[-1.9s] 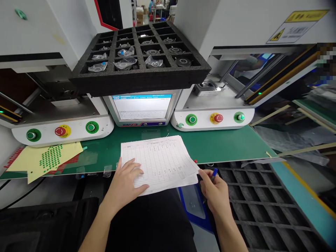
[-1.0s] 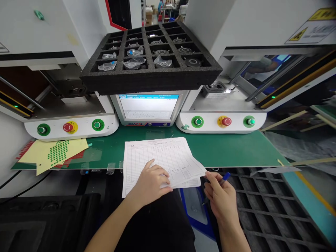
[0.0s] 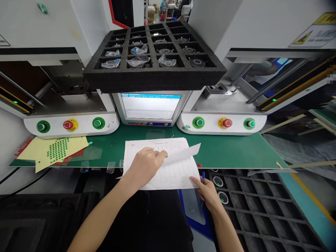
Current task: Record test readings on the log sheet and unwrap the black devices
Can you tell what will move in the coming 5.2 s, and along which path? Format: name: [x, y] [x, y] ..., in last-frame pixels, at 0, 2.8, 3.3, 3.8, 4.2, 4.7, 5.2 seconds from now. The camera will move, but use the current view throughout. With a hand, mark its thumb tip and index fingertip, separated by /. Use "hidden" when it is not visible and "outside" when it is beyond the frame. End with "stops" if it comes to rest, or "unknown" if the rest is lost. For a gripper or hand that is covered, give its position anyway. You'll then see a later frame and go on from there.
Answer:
white log sheet pad: [160, 165] [156, 170] [156, 169] [155, 168] [155, 167] stops
blue ballpoint pen: [203, 183] [200, 200] [198, 198] [198, 197] [197, 197] [199, 190] [179, 151]
right hand: [190, 175]/[196, 183] [187, 189]/[187, 190] [185, 185]/[185, 184] [188, 185]/[186, 181] [187, 184]/[185, 181] [189, 179]/[185, 175] [179, 149]/[173, 145]

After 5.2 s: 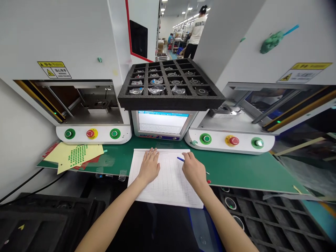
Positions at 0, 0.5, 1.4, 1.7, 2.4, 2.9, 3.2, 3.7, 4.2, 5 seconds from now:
blue ballpoint pen: [189, 164] [208, 189] [217, 202] [215, 199] [207, 201] [191, 173] [174, 161] [195, 161] [197, 159] [196, 152]
left hand: [158, 163]/[159, 153] [170, 153]/[172, 148] [181, 146]/[184, 147] [185, 149]/[183, 151] [181, 150]/[183, 149] [156, 159]/[151, 148] [156, 160]/[150, 148] [153, 158]/[141, 147] [157, 159]/[157, 155] [159, 157]/[157, 161]
right hand: [189, 162]/[183, 157] [198, 181]/[203, 192] [201, 188]/[197, 185] [201, 187]/[196, 185] [195, 184]/[193, 188] [193, 171]/[184, 161] [168, 155]/[161, 148] [193, 157]/[185, 151] [185, 152]/[184, 153] [185, 150]/[186, 153]

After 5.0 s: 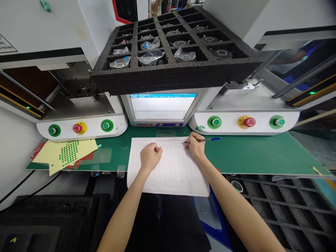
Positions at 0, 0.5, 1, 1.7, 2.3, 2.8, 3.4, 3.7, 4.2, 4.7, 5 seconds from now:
blue ballpoint pen: [203, 140] [201, 140] [202, 141] [182, 139] [180, 138] [182, 140] [180, 141] [180, 138] [179, 144] [179, 141] [180, 139]
right hand: [189, 139]/[190, 143] [188, 139]/[190, 143] [189, 134]/[187, 137] [178, 130]/[180, 128] [177, 129]/[178, 127] [178, 130]/[179, 128] [176, 132]/[178, 130] [177, 130]/[179, 128] [176, 134]/[177, 132] [176, 132]/[178, 131] [178, 131]/[179, 129]

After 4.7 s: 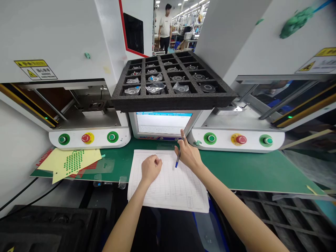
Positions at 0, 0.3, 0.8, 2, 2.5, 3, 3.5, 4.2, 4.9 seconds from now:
blue ballpoint pen: [179, 155] [180, 153] [180, 153] [204, 158] [204, 157] stops
right hand: [177, 146]/[179, 145] [179, 145]/[179, 143] [179, 144]/[180, 143] [189, 150]/[188, 151] [189, 155]/[192, 158] [191, 154]/[193, 157] [191, 153]/[194, 157] [192, 153]/[194, 157] [194, 154]/[197, 158]

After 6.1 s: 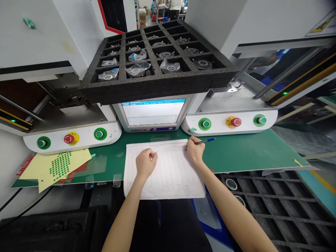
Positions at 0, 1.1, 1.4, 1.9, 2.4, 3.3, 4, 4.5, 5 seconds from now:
blue ballpoint pen: [201, 142] [178, 138] [174, 129] [174, 130] [170, 148] [167, 152] [161, 153] [164, 146] [166, 140]
right hand: [189, 142]/[193, 146] [173, 126]/[177, 126] [169, 121]/[175, 120] [170, 121]/[176, 120] [168, 136]/[170, 136] [164, 140]/[165, 139] [159, 144]/[158, 142] [164, 139]/[166, 136] [165, 134]/[168, 132]

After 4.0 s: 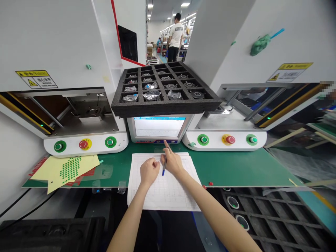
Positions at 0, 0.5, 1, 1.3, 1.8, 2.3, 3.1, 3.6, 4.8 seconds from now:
blue ballpoint pen: [165, 163] [167, 156] [170, 151] [170, 154] [168, 152] [167, 151] [161, 153] [164, 163] [168, 152]
right hand: [164, 155]/[163, 152] [168, 150]/[169, 148] [169, 146]/[172, 144] [169, 147]/[172, 144] [167, 145]/[170, 142] [167, 144]/[169, 141] [160, 147]/[161, 144] [162, 156]/[162, 154] [166, 146]/[170, 143]

